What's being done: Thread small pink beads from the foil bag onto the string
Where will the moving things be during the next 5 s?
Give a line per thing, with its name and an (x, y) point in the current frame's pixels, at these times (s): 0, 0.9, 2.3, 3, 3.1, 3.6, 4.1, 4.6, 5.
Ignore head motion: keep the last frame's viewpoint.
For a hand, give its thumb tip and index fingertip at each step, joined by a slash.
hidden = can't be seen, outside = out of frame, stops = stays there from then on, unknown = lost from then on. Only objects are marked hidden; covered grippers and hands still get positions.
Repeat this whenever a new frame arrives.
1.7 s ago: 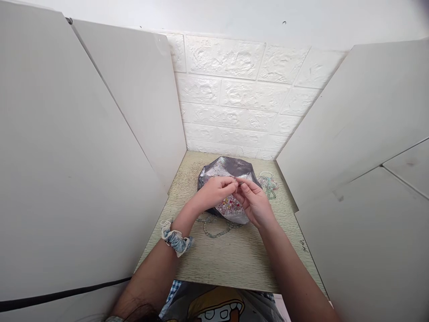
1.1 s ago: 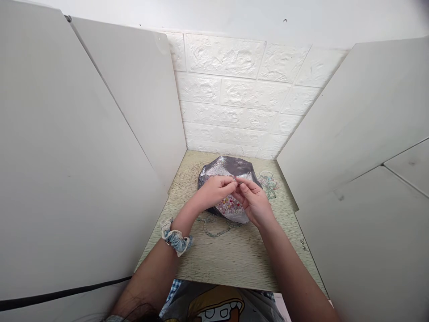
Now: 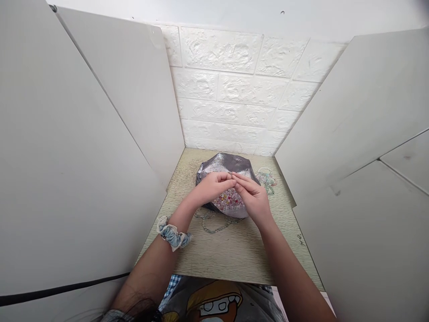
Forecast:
left hand: (236, 182)/(232, 190) (235, 175)/(232, 181) (239, 182)/(237, 187) (241, 182)/(236, 188) (241, 181)/(236, 187) (239, 182)/(236, 188) (240, 181)/(237, 187) (239, 183)/(239, 188) (241, 184)/(241, 190)
right hand: (235, 185)/(232, 176) (238, 201)/(236, 209) (245, 181)/(242, 180) (245, 180)/(242, 179) (245, 180)/(242, 179) (244, 181)/(240, 180) (245, 181)/(242, 179) (243, 182)/(239, 180) (240, 186)/(236, 185)

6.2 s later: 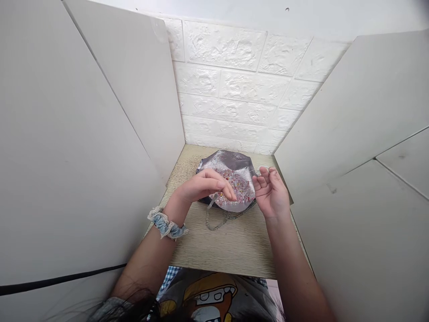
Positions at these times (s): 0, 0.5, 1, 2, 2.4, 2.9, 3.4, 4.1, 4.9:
left hand: (225, 187)/(229, 199) (220, 194)/(230, 199) (240, 183)/(236, 194) (227, 172)/(225, 178) (234, 178)/(237, 185) (235, 179)/(236, 187) (235, 179)/(236, 188) (237, 179)/(236, 189) (234, 177)/(230, 188)
right hand: (271, 171)/(271, 171) (267, 174)/(268, 174) (243, 182)/(237, 184) (230, 188)/(229, 193) (240, 178)/(239, 175) stops

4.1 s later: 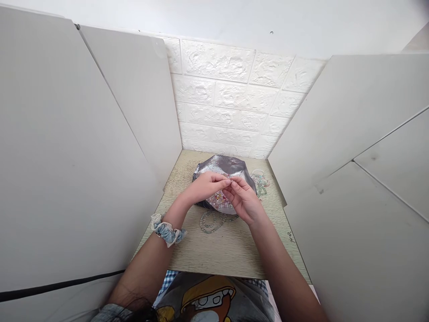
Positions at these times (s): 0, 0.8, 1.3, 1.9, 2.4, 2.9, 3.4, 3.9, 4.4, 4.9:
left hand: (232, 182)/(232, 192) (230, 180)/(226, 191) (230, 181)/(229, 193) (230, 181)/(228, 193) (232, 183)/(218, 194) (217, 194)/(218, 200) (221, 179)/(229, 190) (233, 180)/(231, 188) (231, 176)/(227, 183) (223, 168)/(222, 174)
right hand: (232, 183)/(233, 180) (234, 182)/(234, 180) (234, 183)/(234, 180) (233, 183)/(233, 181) (231, 186)/(231, 191) (261, 177)/(259, 179) (254, 178)/(253, 180) (235, 184)/(232, 186) (246, 192)/(239, 193) (243, 192)/(238, 193)

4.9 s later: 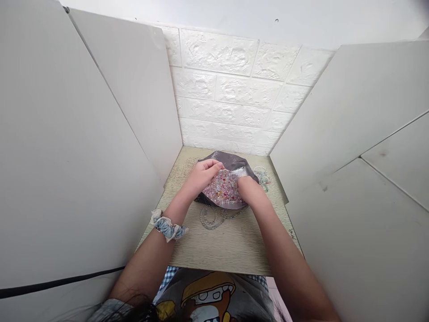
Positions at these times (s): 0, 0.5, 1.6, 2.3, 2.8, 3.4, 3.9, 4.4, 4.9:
right hand: (244, 189)/(239, 190) (229, 183)/(228, 184) (222, 202)/(217, 206) (244, 184)/(237, 183) (244, 184)/(238, 182) (240, 184)/(235, 179) (239, 185)/(233, 181) (239, 181)/(234, 181) (241, 180)/(236, 182)

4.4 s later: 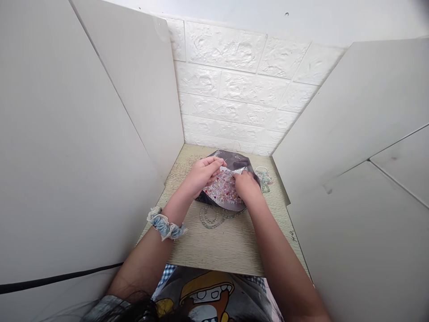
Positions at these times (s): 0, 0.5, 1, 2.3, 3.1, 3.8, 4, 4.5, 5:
left hand: (225, 161)/(225, 167) (225, 161)/(226, 168) (226, 163)/(226, 168) (227, 163)/(226, 169) (230, 168)/(227, 175) (222, 166)/(220, 176) (224, 166)/(221, 176) (231, 173)/(231, 180) (235, 178)/(232, 186)
right hand: (240, 180)/(235, 180) (242, 180)/(237, 182) (239, 178)/(235, 181) (239, 178)/(234, 181) (231, 169)/(230, 173) (226, 170)/(221, 172) (226, 170)/(221, 171) (236, 172)/(235, 173) (239, 177)/(236, 178)

